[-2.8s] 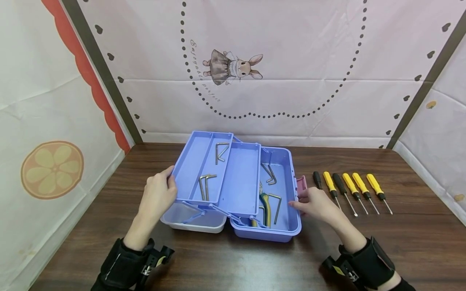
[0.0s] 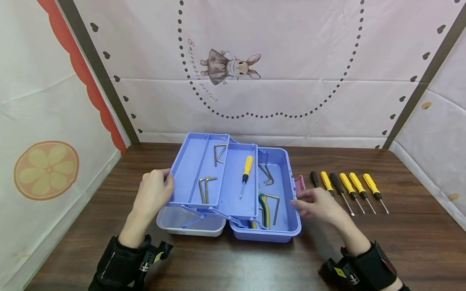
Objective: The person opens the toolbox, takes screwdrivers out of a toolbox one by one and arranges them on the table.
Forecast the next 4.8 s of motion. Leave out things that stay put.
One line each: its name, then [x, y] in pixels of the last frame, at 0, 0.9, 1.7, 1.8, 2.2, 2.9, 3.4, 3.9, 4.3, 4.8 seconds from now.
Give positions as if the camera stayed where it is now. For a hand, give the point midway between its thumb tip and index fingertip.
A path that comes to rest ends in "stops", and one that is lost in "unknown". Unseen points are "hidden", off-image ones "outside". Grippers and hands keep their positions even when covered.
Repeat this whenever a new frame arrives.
yellow-handled screwdriver: [246, 173] [246, 173] [246, 177] [247, 177] [247, 177] [244, 166] [255, 150] [296, 150] [311, 164] [308, 178]
right hand: [283, 199] [251, 171] [236, 164] [235, 165] [236, 166] [233, 160] [245, 149] [285, 148] [301, 162] [298, 174]

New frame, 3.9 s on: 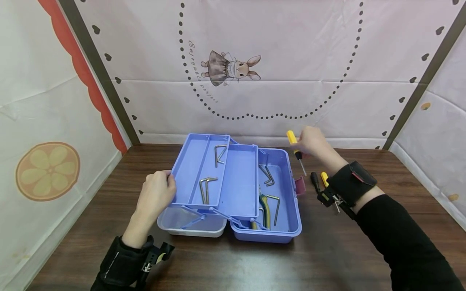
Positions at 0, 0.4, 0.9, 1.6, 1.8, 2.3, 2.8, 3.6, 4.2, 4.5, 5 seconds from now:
yellow-handled screwdriver: [296, 150] [311, 165] [308, 178] stops
left hand: [165, 178] [165, 177] [165, 177] [164, 181] [164, 181] [164, 181] [165, 180] [164, 179] [153, 181] [157, 204] [159, 209]
right hand: [285, 149] [301, 162] [298, 175] [299, 177] [298, 178] [301, 173] [290, 197] [280, 202] stops

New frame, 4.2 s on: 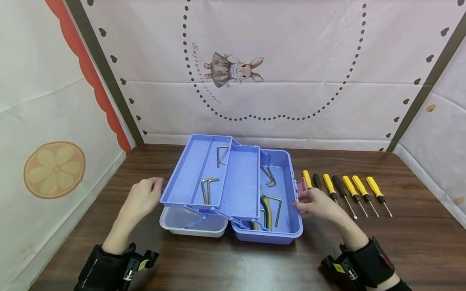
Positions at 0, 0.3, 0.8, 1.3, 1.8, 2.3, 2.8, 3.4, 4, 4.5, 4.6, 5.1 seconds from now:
blue toolbox with white lid and pink handle: [234, 191] [235, 191] [234, 191] [235, 186] [240, 182] [247, 180] [254, 180] [255, 180] [256, 180] [260, 182] [261, 183] [266, 186]
left hand: [156, 180] [160, 203] [162, 208] [156, 197] [174, 173] [211, 168] [241, 175] [258, 182] [258, 181] [220, 171] [224, 173] [235, 177]
right hand: [283, 203] [283, 203] [282, 203] [282, 203] [283, 202] [283, 202] [284, 202] [273, 169] [272, 169] [279, 179] [281, 181] [288, 193]

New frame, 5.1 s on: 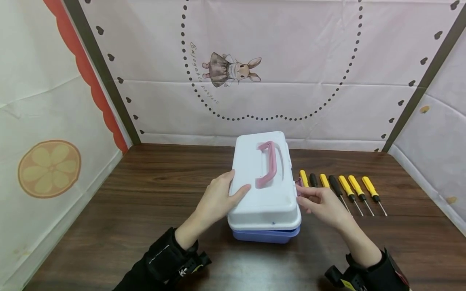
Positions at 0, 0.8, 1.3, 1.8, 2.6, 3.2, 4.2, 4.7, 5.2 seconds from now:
right hand: [285, 192] [289, 195] [295, 177] [287, 182] [286, 178] [286, 180] [277, 147] [268, 144] [274, 150]

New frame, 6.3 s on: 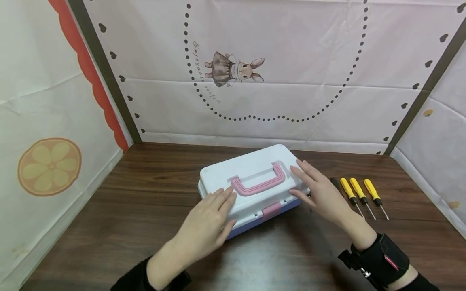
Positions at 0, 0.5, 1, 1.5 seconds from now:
left hand: [225, 208] [217, 206] [205, 192] unknown
right hand: [282, 180] [282, 188] [288, 194] unknown

